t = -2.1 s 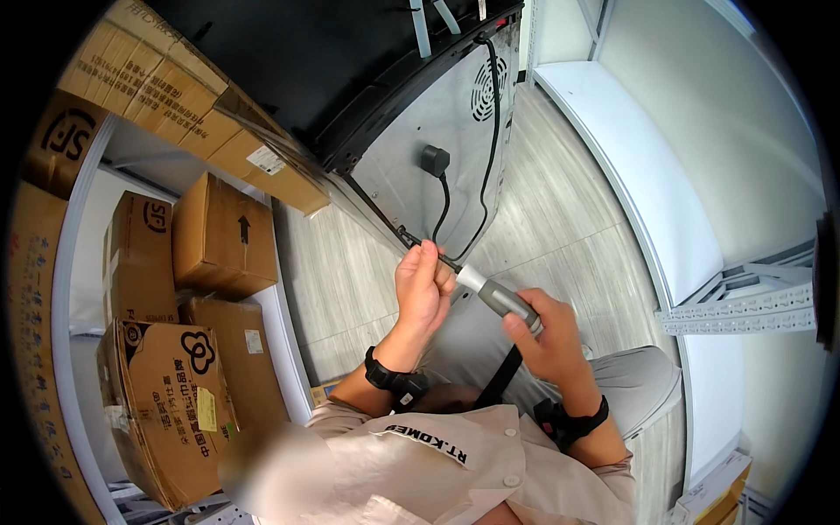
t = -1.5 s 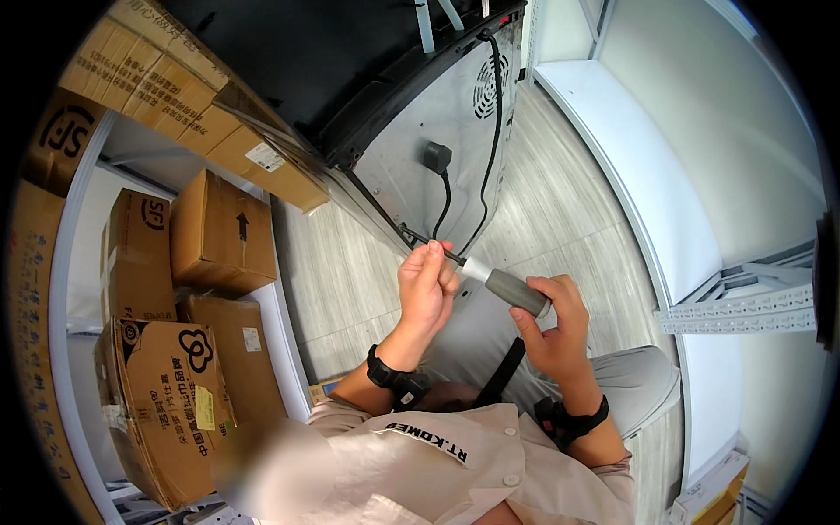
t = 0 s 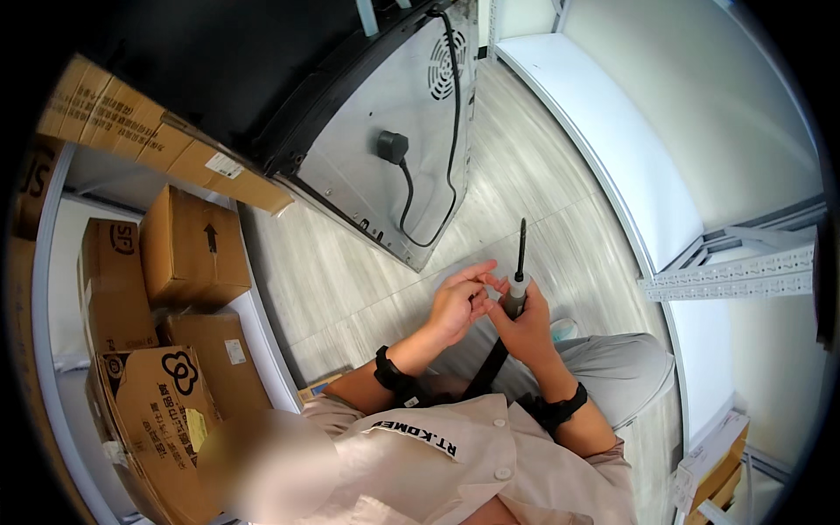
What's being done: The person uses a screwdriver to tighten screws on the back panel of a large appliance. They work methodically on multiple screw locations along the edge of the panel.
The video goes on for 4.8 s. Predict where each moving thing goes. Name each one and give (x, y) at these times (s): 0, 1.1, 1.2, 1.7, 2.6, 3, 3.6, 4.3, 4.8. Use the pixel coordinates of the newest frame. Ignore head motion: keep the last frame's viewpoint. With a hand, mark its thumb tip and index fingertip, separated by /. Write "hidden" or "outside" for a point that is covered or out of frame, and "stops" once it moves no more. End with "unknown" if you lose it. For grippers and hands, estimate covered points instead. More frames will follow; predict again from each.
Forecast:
screwdriver with gray and white handle: (518, 286) (509, 290) (507, 288) (524, 292) (528, 281) (516, 287) (516, 284) (517, 272) (563, 200)
left hand: (479, 285)/(493, 264) (489, 277)/(495, 305) (489, 273)/(495, 303) (491, 272)/(504, 285) (463, 232)/(474, 234) (448, 216)/(458, 214) (446, 219)/(457, 219) (451, 199)/(462, 200) (492, 135)/(495, 138)
right hand: (490, 302)/(503, 289) (495, 306)/(506, 297) (495, 304)/(506, 293) (509, 296)/(519, 295) (517, 296)/(526, 283) (511, 300)/(516, 287) (509, 301)/(520, 280) (523, 297)/(531, 267) (579, 223)/(586, 199)

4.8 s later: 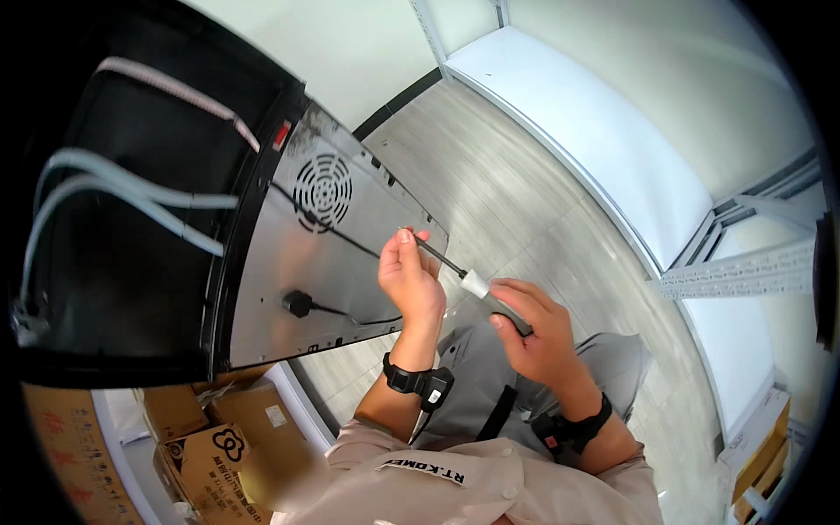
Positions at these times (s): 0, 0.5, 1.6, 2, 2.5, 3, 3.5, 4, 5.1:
screwdriver with gray and white handle: (480, 289) (495, 209) (455, 192) stops
left hand: (399, 234)/(408, 231) (411, 175)/(417, 174) (379, 171)/(389, 168) (377, 172)/(388, 169) (392, 174)/(408, 167) (394, 174)/(412, 173) (406, 181)/(421, 183) (411, 183)/(430, 181) (417, 188)/(427, 175)
right hand: (495, 315)/(497, 291) (515, 229)/(524, 206) (475, 216)/(482, 187) (472, 223)/(479, 195) (475, 201)/(482, 176) (490, 207)/(492, 182) (474, 222)/(475, 188) (472, 212)/(472, 180) (489, 193)/(482, 188)

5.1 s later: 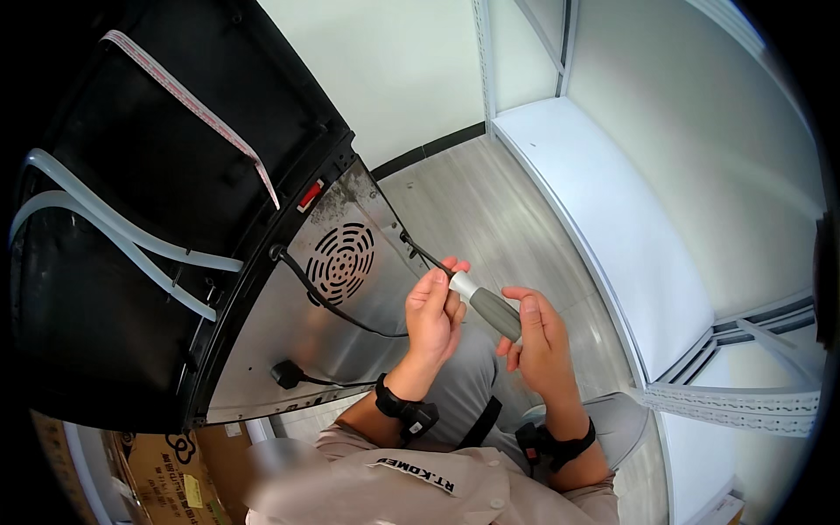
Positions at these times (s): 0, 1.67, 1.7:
screwdriver with gray and white handle: (472, 293) (497, 322) (496, 322)
left hand: (439, 273)/(453, 261) (483, 290)/(515, 305) (482, 290)/(515, 305)
right hand: (515, 308)/(508, 296) (498, 334)/(505, 318) (498, 335)/(505, 319)

